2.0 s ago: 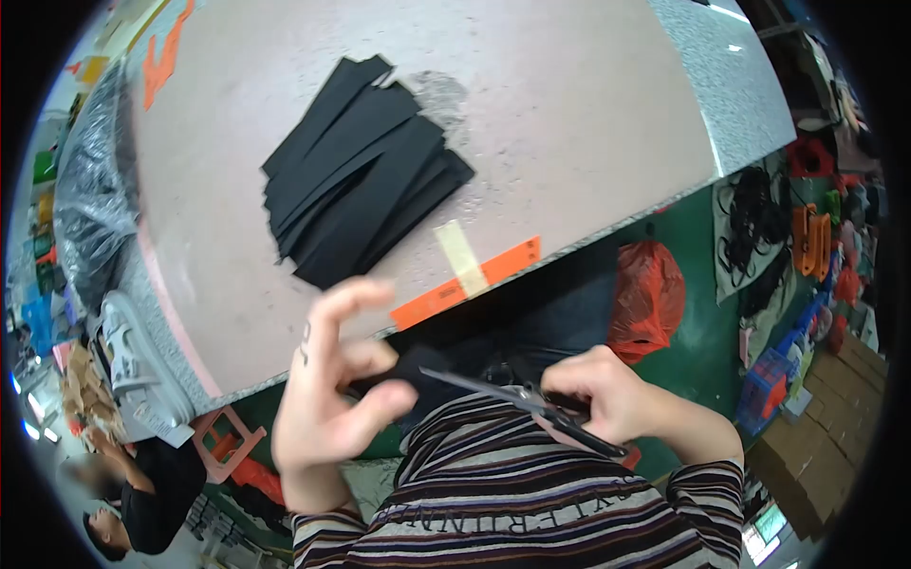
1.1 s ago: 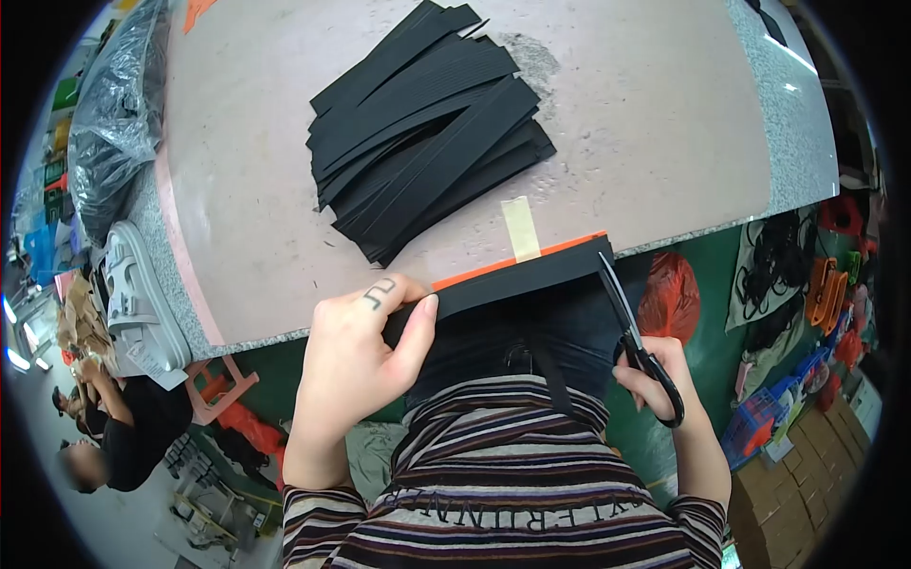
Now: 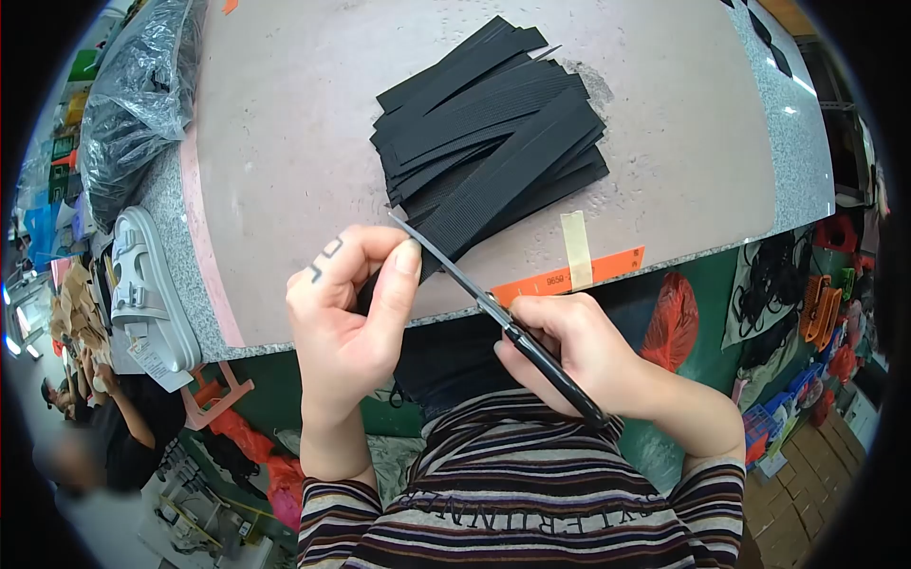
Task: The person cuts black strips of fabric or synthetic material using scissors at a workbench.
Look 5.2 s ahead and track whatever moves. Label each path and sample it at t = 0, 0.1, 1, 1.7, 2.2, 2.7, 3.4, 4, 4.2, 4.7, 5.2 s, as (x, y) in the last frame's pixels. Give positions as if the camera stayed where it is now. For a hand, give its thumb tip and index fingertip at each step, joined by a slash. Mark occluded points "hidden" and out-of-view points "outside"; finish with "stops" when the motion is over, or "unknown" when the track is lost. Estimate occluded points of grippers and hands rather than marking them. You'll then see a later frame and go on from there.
black-handled scissors: (501, 319) (500, 314) (677, 381) (657, 343) (687, 347) (482, 326) (594, 380) (655, 345) (657, 344) (661, 345) (513, 324)
long black elastic band: (477, 199) (411, 259) (559, 336) (553, 293) (565, 270) (465, 203) (501, 319) (552, 295) (555, 294) (559, 288) (466, 178)
left hand: (391, 249)/(396, 262) (395, 239)/(402, 255) (483, 378)/(456, 364) (489, 304)/(482, 311) (446, 293)/(447, 312) (377, 255)/(382, 267) (540, 321)/(463, 202) (468, 324)/(464, 328) (487, 317)/(481, 317) (487, 301)/(477, 305) (377, 239)/(382, 247)
right hand: (502, 351)/(527, 355) (502, 345)/(533, 355) (664, 405)/(680, 405) (644, 375)/(655, 383) (658, 377)/(665, 376) (483, 371)/(504, 359) (603, 414)/(616, 398) (644, 377)/(654, 386) (643, 377)/(651, 384) (646, 376)/(653, 384) (513, 385)/(536, 367)

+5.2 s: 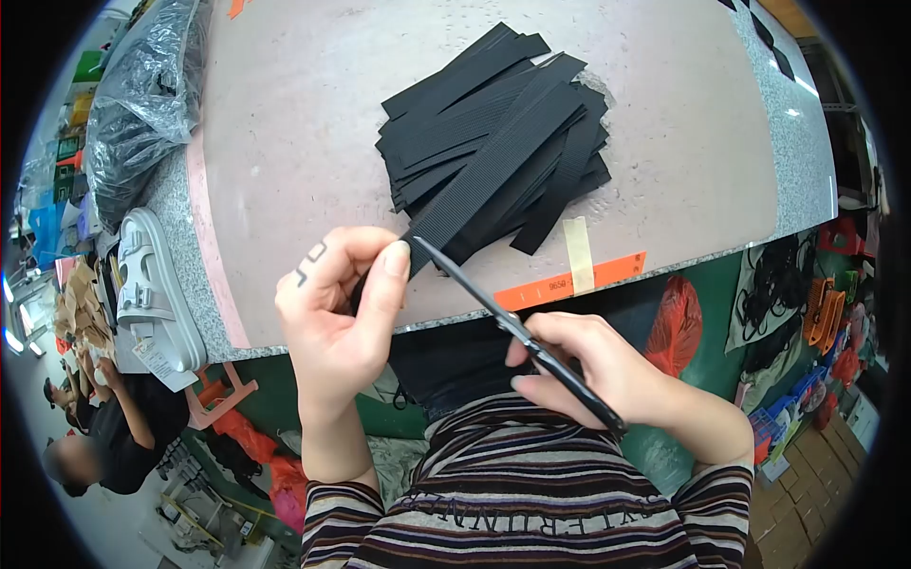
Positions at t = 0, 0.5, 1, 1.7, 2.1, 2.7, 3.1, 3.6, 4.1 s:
black-handled scissors: (515, 329) (494, 312) (599, 391) (656, 350) (659, 350) (531, 321) (487, 308) (581, 376) (658, 347)
long black elastic band: (470, 185) (406, 267) (519, 334) (556, 300) (559, 293) (462, 179) (455, 199) (487, 313) (556, 294)
left hand: (383, 244)/(388, 252) (388, 241)/(396, 264) (546, 352)/(475, 215) (482, 328)/(474, 327) (490, 305)/(475, 311) (374, 244)/(383, 251) (385, 243)/(394, 256) (519, 322)/(410, 193) (476, 323)/(466, 329)
right hand: (515, 388)/(538, 370) (497, 353)/(530, 363) (607, 423)/(618, 409) (643, 384)/(652, 392) (643, 383)/(651, 390) (529, 382)/(546, 363) (492, 350)/(517, 359) (587, 418)/(603, 406) (645, 382)/(654, 390)

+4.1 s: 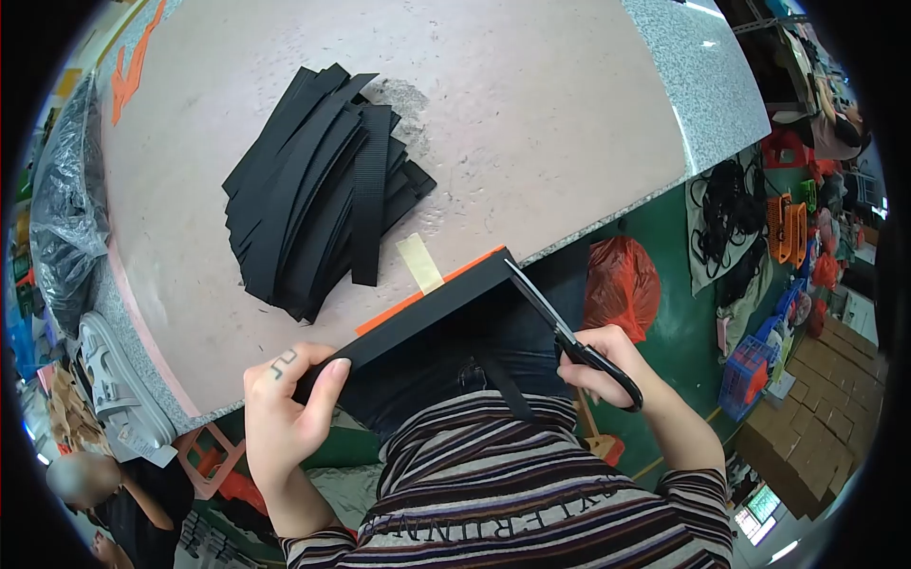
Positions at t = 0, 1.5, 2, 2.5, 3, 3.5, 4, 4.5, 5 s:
black-handled scissors: (565, 333) (352, 355) (456, 392) (565, 340) (568, 332) (590, 325) (347, 355) (347, 360) (457, 315)
long black elastic band: (420, 313) (277, 269) (317, 363) (426, 316) (429, 309) (380, 279) (275, 271) (262, 330) (359, 419)
left hand: (339, 362)/(333, 369) (235, 325)/(249, 332) (335, 369)/(216, 290) (343, 363)/(334, 374) (349, 348)/(344, 354) (286, 341)/(292, 349) (234, 328)/(246, 335) (234, 329)/(249, 338) (350, 403)/(349, 362)
right hand: (558, 373)/(571, 379) (365, 395)/(382, 392) (474, 428)/(483, 411) (557, 380)/(574, 385) (560, 370)/(577, 373) (559, 373)/(562, 367) (361, 402)/(387, 389) (365, 393)/(385, 392) (381, 446)/(386, 375)

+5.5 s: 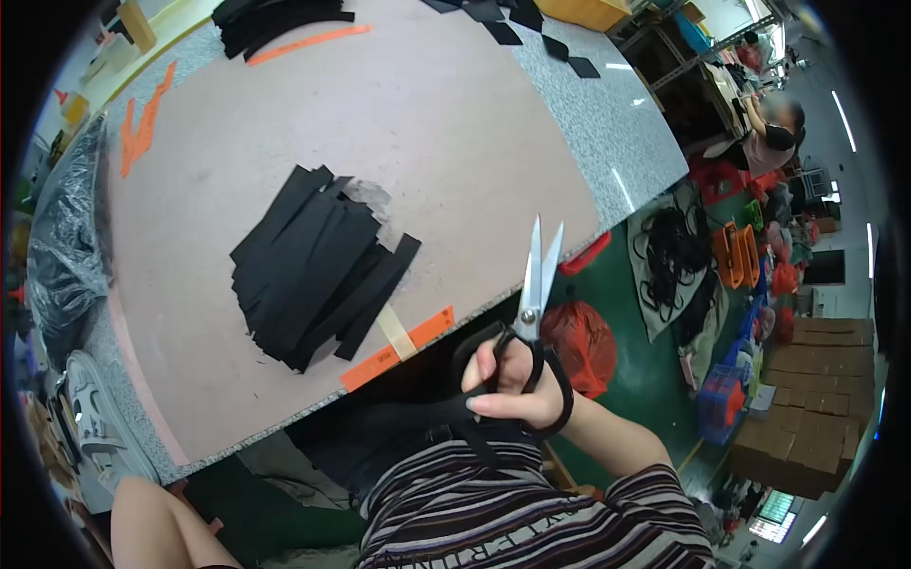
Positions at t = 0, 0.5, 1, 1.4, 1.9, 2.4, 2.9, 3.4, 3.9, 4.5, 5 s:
black-handled scissors: (528, 321) (528, 330) (517, 330) (516, 332) (544, 332) (522, 392) (515, 436) (504, 383) (504, 381) (452, 374) (339, 389)
long black elastic band: (434, 414) (428, 418) (429, 419) (425, 421) (428, 416) (389, 402) (412, 426) (391, 368) (397, 361) (290, 293) (286, 316)
left hand: (140, 317)/(125, 278) (85, 358)/(67, 325) (74, 349)/(57, 317) (99, 347)/(77, 312) (316, 426)/(250, 282) (382, 413)/(391, 415) (391, 454)/(380, 438) (330, 406)/(325, 405) (332, 393)/(327, 397) (253, 352)/(254, 357) (258, 362)/(262, 365)
right hand: (477, 408)/(488, 372) (478, 414)/(489, 378) (473, 416)/(482, 379) (471, 413)/(480, 378) (484, 413)/(498, 377) (517, 428)/(513, 409) (524, 473)/(540, 439) (501, 408)/(518, 416) (503, 402)/(517, 414) (444, 417)/(460, 390) (334, 424)/(376, 418)

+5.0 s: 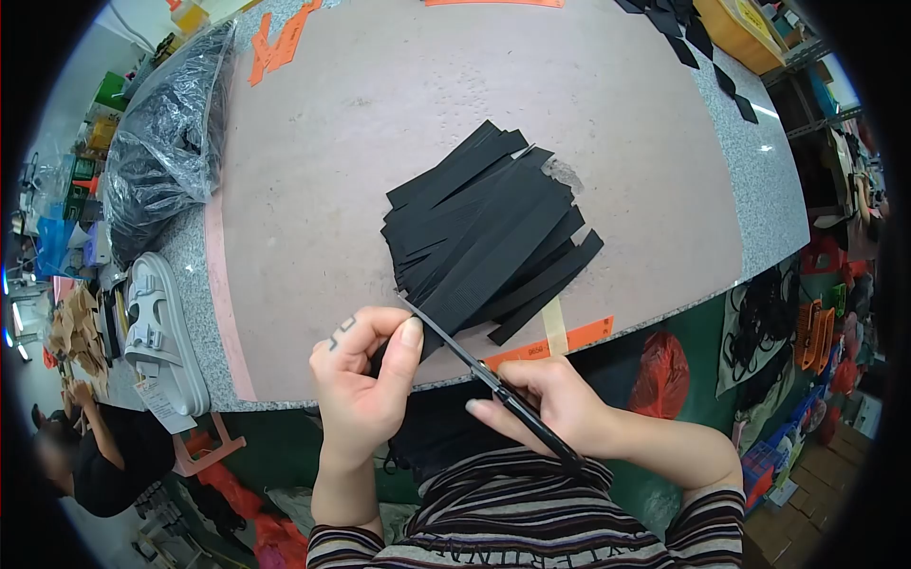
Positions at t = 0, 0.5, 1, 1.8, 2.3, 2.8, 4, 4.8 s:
black-handled scissors: (487, 376) (571, 421) (606, 433) (634, 403) (642, 402) (483, 385) (635, 417) (635, 403)
long black elastic band: (463, 284) (388, 510) (550, 378) (542, 359) (546, 355) (462, 287) (534, 379) (542, 356)
right hand: (473, 413)/(515, 414) (575, 459)/(579, 446) (608, 457)/(616, 449) (622, 428)/(633, 433) (628, 429)/(638, 431) (488, 437)/(512, 419) (626, 441)/(639, 446) (622, 431)/(633, 435)

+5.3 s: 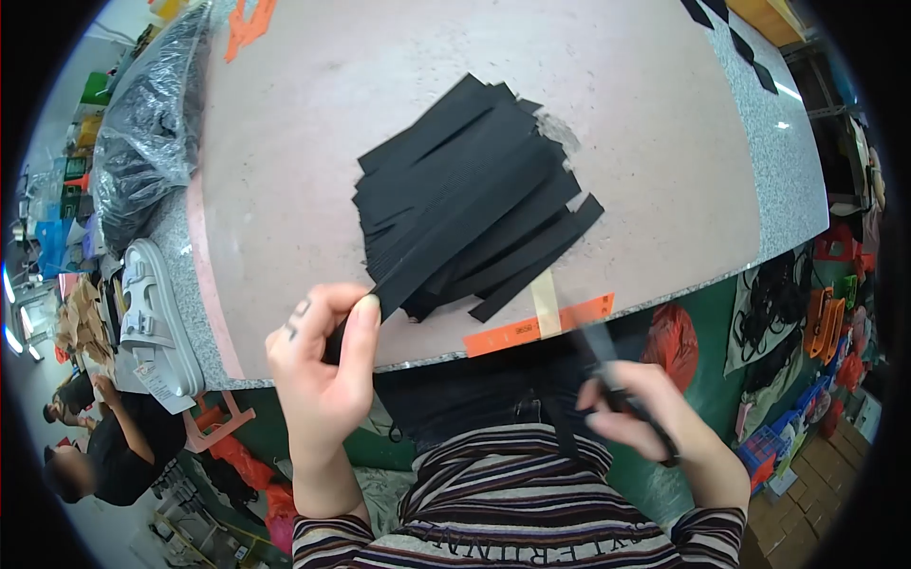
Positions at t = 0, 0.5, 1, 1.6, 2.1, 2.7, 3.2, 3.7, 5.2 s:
black-handled scissors: (612, 384) (455, 367) (529, 406) (588, 428) (633, 397) (637, 390) (660, 386) (449, 366) (656, 401)
long black elastic band: (441, 242) (424, 255) (255, 512) (519, 373) (529, 349) (532, 336) (506, 263) (427, 256) (528, 367)
right hand: (588, 426)/(592, 407) (460, 398)/(483, 399) (534, 447)/(550, 431) (589, 458)/(601, 447) (622, 420)/(642, 430) (621, 413)/(642, 422) (618, 422)/(628, 406) (452, 411)/(476, 402) (644, 423)/(659, 433)

